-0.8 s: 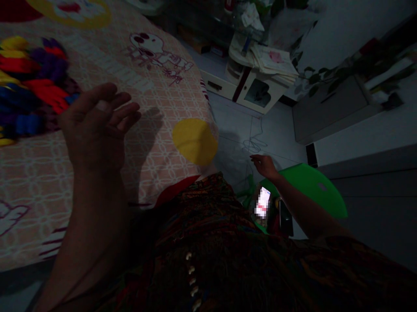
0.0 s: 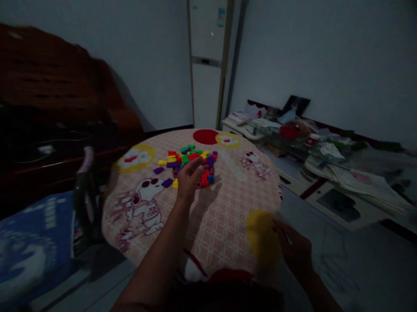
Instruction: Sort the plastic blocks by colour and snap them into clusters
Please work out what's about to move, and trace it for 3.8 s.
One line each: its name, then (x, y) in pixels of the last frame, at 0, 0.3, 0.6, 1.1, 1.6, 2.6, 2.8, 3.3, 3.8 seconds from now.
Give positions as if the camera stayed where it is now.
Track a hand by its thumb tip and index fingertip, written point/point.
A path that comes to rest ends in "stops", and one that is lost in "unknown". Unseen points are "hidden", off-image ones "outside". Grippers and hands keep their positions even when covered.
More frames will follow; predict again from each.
purple plastic block: hidden hidden hidden hidden hidden hidden (201, 164) (238, 158) (241, 159)
left hand: (204, 165)/(202, 158) (194, 156)/(192, 150) (179, 160)/(179, 153) (199, 176)/(200, 165) (181, 170)/(187, 160) (182, 166)/(189, 163) (178, 167)/(184, 161) (177, 168)/(182, 162) (175, 169)/(183, 164)
right hand: (279, 230)/(271, 224) (238, 192)/(231, 187) (223, 171)/(220, 167) (210, 158)/(209, 154) (210, 165)/(205, 161) (203, 174)/(198, 170) (199, 179)/(195, 171) (238, 161)/(239, 156) (203, 165)/(201, 159)

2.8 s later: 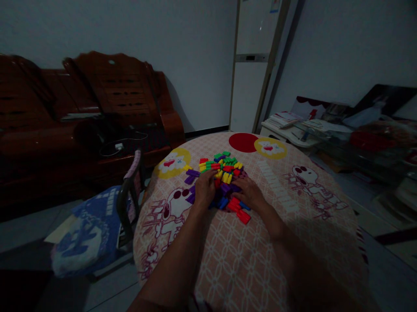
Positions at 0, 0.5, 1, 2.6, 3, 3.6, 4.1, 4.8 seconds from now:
purple plastic block: (238, 180) (286, 176) (298, 189) stops
purple plastic block: hidden hidden hidden (266, 177) (274, 178) (287, 180) stops
purple plastic block: hidden hidden hidden hidden (226, 188) (229, 189) (277, 175) hidden
left hand: (211, 178)/(218, 172) (210, 179)/(216, 173) (209, 180)/(217, 175) (241, 188)/(240, 182) (219, 175)/(219, 167) (209, 174)/(210, 168) (203, 173)/(204, 166) (197, 173)/(197, 166)
right hand: (233, 194)/(230, 184) (284, 178)/(285, 171) (239, 177)/(237, 169) (266, 170)/(266, 174) (276, 169)/(276, 166) (228, 194)/(226, 188) (276, 178)/(280, 179) (266, 178)/(264, 180)

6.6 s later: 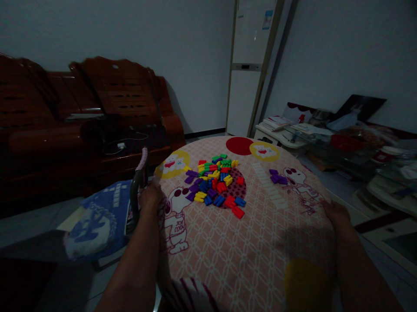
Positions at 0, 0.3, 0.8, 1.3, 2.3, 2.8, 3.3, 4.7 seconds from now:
purple plastic block: hidden hidden hidden hidden (272, 171) (263, 177) stops
left hand: (159, 187)/(154, 186) (160, 191)/(155, 188) (215, 175)/(212, 165) (198, 176)/(202, 172) (198, 174)/(199, 168) (208, 178)/(212, 171) (198, 172)/(202, 167) (188, 175)/(189, 170)
right hand: (320, 199)/(323, 202) (325, 204)/(326, 209) (247, 176)/(245, 170) (218, 165)/(213, 163) (271, 172)/(271, 169) (222, 183)/(217, 176) (236, 177)/(231, 177) (234, 178)/(229, 178)

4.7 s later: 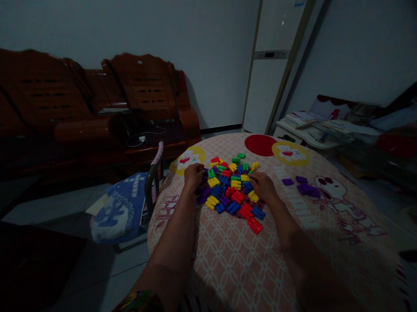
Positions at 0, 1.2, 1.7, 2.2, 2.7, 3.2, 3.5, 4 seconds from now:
purple plastic block: (204, 172) (210, 163) (240, 173) (242, 174) stops
left hand: (202, 172)/(203, 167) (209, 165)/(208, 157) (242, 173)/(239, 172) (239, 169)/(237, 165) (245, 174)/(241, 178) (246, 173)/(241, 177) (244, 172)/(238, 176) (243, 171)/(237, 176)
right hand: (251, 180)/(246, 179) (251, 176)/(245, 175) (240, 180)/(236, 177) (243, 180)/(243, 179) (243, 181)/(243, 183) (245, 181)/(244, 183) (242, 178)/(245, 183) (242, 177)/(246, 183)

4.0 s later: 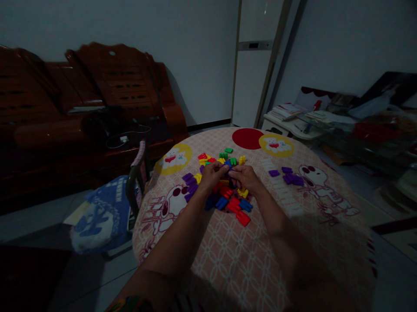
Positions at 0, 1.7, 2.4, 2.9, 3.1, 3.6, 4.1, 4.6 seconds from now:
purple plastic block: (229, 170) hidden hidden (280, 171) (280, 171) hidden hidden hidden
purple plastic block: hidden hidden (199, 170) (229, 170) (232, 171) (281, 171) stops
purple plastic block: hidden hidden hidden hidden hidden hidden (187, 186) (204, 168)
left hand: (229, 166)/(224, 172) (191, 164)/(193, 162) (203, 173)/(201, 167) (232, 174)/(231, 165) (233, 177)/(233, 163) (189, 167)/(191, 163) (189, 179)/(190, 177) (206, 169)/(207, 164)

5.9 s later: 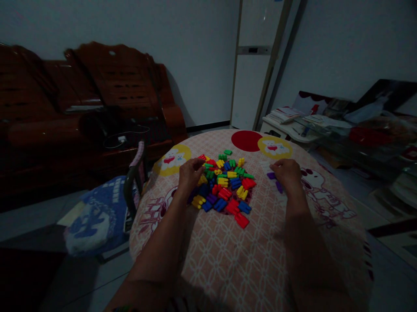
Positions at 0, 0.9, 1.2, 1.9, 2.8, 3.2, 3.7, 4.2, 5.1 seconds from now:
purple plastic block: hidden hidden hidden (193, 193) (218, 178) (266, 168) (271, 174) (271, 174) hidden
purple plastic block: hidden hidden hidden (188, 202) (206, 172) (213, 172) (221, 175) (239, 169) hidden
left hand: (205, 168)/(206, 164) (197, 175)/(202, 170) (209, 181)/(210, 172) (197, 190)/(197, 188) (219, 175)/(216, 172) (220, 175)/(221, 171) (225, 178)/(226, 171) (216, 171)/(213, 172) (189, 204)/(192, 195)
right hand: (271, 167)/(273, 169) (264, 169)/(266, 171) (260, 169)/(262, 171) (261, 169)/(263, 171) (222, 177)/(221, 181) (265, 169)/(267, 173) (229, 176)/(227, 173) (237, 172)/(237, 174) (253, 166)/(254, 167)

